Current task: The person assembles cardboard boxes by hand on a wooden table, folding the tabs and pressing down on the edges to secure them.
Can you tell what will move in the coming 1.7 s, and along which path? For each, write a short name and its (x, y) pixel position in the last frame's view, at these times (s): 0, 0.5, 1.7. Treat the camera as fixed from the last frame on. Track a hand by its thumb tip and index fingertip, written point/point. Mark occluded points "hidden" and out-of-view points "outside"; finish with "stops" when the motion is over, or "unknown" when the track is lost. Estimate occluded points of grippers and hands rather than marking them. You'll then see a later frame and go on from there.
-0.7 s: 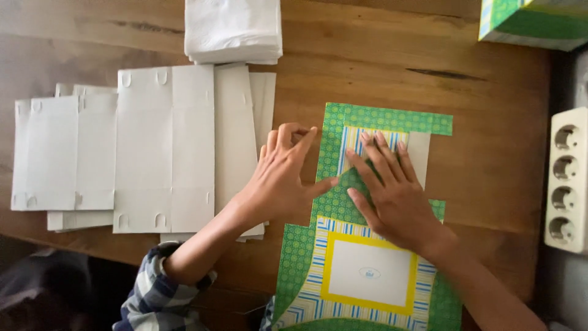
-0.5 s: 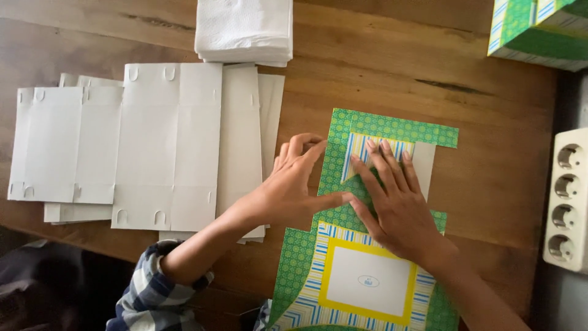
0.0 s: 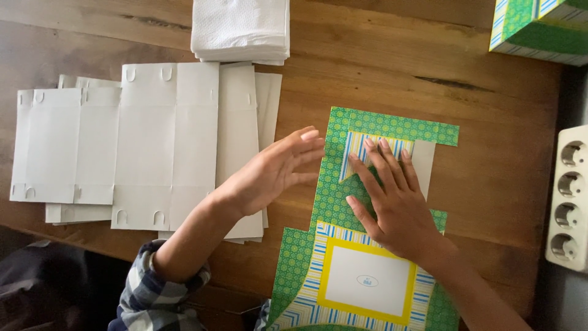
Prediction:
left hand: (308, 138)/(320, 129) (307, 135)/(328, 128) (346, 181)/(357, 160)
right hand: (349, 199)/(350, 158) (350, 198)/(340, 164) (358, 190)/(360, 149)

